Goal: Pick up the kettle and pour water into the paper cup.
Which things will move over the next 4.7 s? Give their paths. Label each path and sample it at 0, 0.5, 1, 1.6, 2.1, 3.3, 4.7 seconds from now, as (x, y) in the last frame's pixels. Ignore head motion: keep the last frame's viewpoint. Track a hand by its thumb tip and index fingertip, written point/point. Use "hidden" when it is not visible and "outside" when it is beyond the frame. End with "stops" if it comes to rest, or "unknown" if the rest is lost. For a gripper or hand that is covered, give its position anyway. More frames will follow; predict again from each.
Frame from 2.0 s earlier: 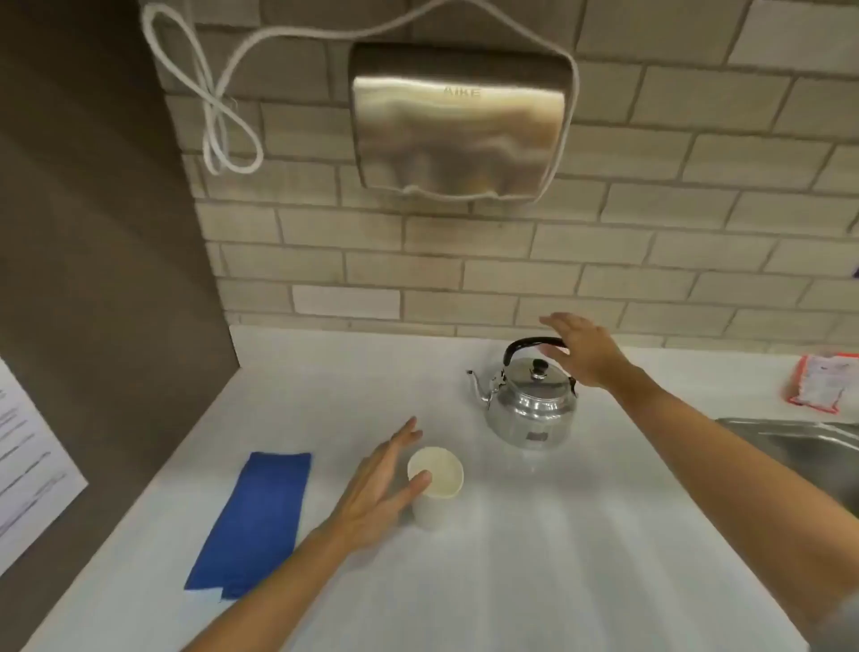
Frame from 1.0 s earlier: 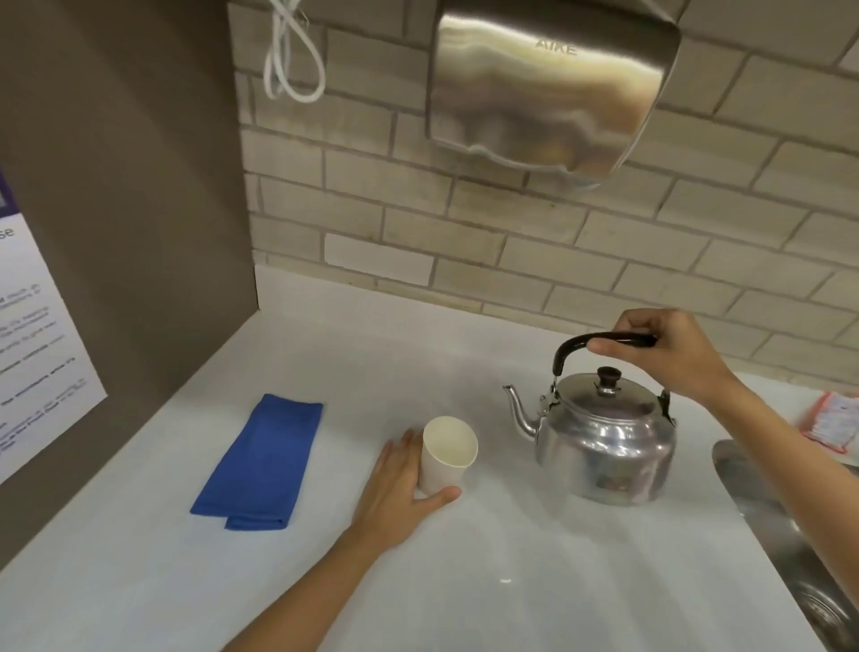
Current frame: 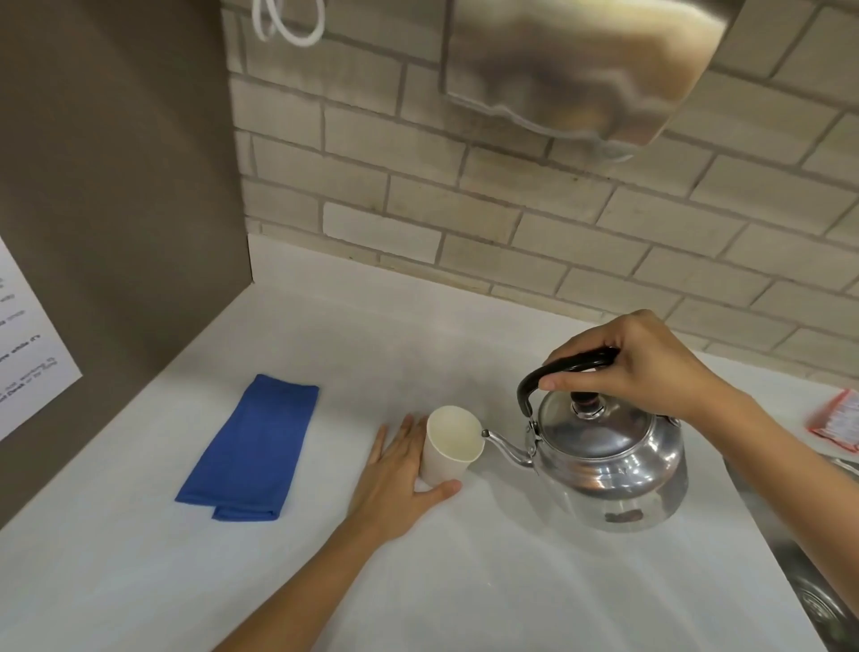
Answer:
right hand: (547, 389)/(540, 368) (538, 388)/(531, 368) (540, 387)/(532, 370) (534, 386)/(533, 371) (533, 389)/(536, 373) (531, 388)/(533, 368) (525, 388)/(529, 372)

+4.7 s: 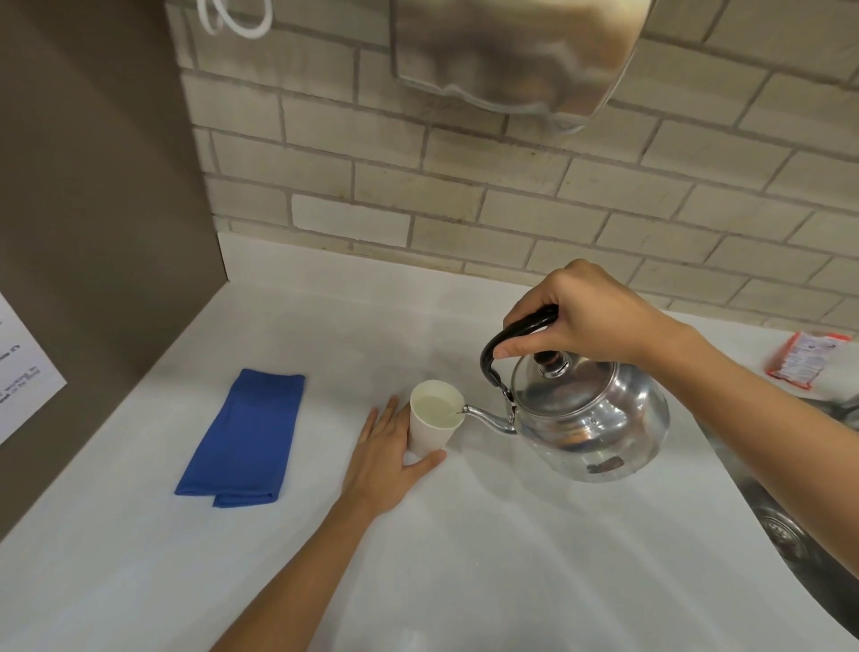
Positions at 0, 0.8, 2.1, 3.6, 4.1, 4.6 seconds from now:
silver kettle with black handle: (587, 413) (584, 408) (587, 410) (585, 411) (580, 414) (557, 399)
right hand: (493, 350)/(498, 337) (487, 347)/(494, 330) (489, 348)/(500, 332) (483, 348)/(496, 332) (495, 341)/(507, 327) (568, 330)/(582, 345)

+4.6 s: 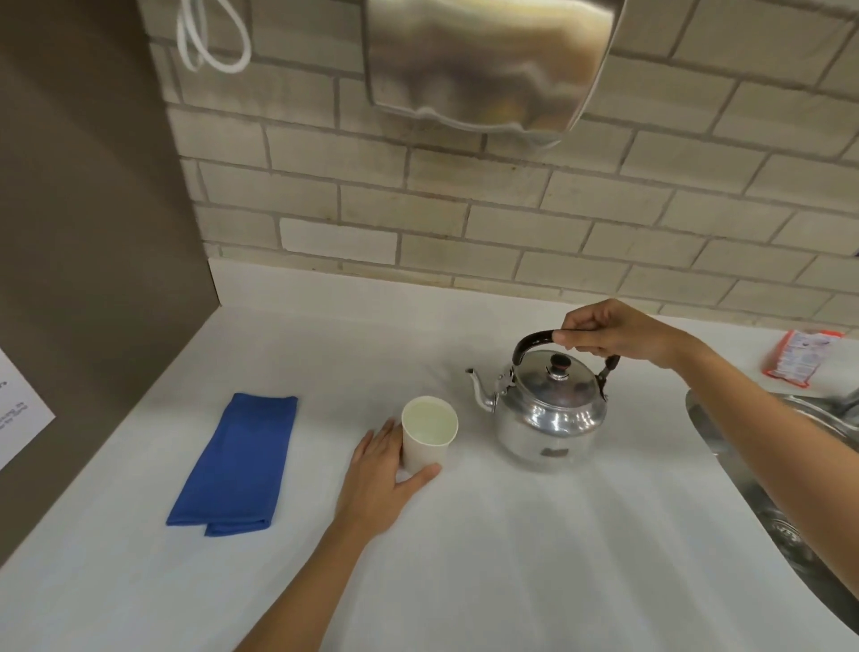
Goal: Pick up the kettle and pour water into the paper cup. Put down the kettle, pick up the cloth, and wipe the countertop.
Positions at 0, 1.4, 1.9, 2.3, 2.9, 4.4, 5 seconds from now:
silver kettle with black handle: (550, 409) (530, 364) stops
folded blue cloth: (238, 462) (238, 462) (241, 463) (317, 448) (360, 408) (350, 570) outside
left hand: (436, 460)/(409, 419) (330, 465)/(306, 429) (183, 462)/(197, 427) (202, 460)/(208, 420) (205, 460)/(222, 422) (203, 571)/(222, 520) (257, 583)/(268, 531)
right hand: (554, 340)/(570, 354) (352, 336)/(349, 315) (226, 432)/(252, 401) (317, 424)/(337, 391) (349, 385)/(371, 361) (323, 531)/(333, 478) outside/(447, 589)

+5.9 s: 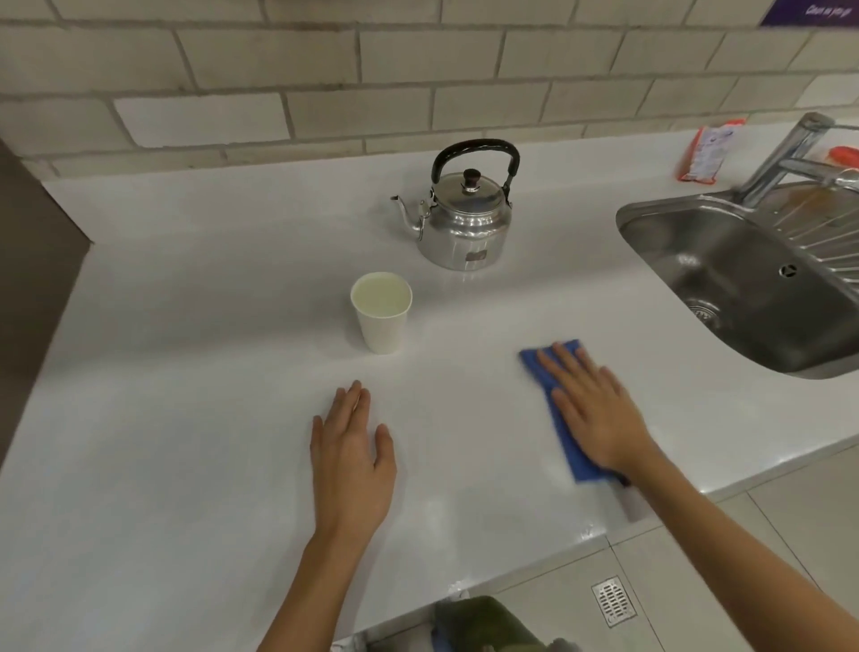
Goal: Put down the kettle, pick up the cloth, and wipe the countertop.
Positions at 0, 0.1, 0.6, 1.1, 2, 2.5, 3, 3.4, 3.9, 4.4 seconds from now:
white paper cup: (383, 312) (383, 312) (383, 312) (383, 312) (408, 277) (443, 238) (424, 261) (387, 307) stops
folded blue cloth: (580, 411) (582, 359) (539, 346) (442, 451) (437, 398) (362, 342) (364, 369) (223, 387) (307, 477) (265, 508)
left hand: (377, 423)/(358, 383) (380, 422)/(362, 384) (388, 425)/(363, 386) (373, 436)/(338, 398) (473, 363)/(468, 331) (391, 315)/(375, 280) (397, 346)/(395, 310) (249, 354)/(225, 319) (338, 437)/(319, 390) (302, 469)/(281, 419)
right hand: (558, 391)/(545, 356) (558, 336)/(557, 304) (512, 331)/(503, 299) (393, 440)/(384, 390) (381, 300)/(396, 267) (414, 266)/(434, 230) (398, 294)/(415, 259) (359, 334)/(378, 298) (367, 353)/(389, 297) (334, 431)/(324, 405)

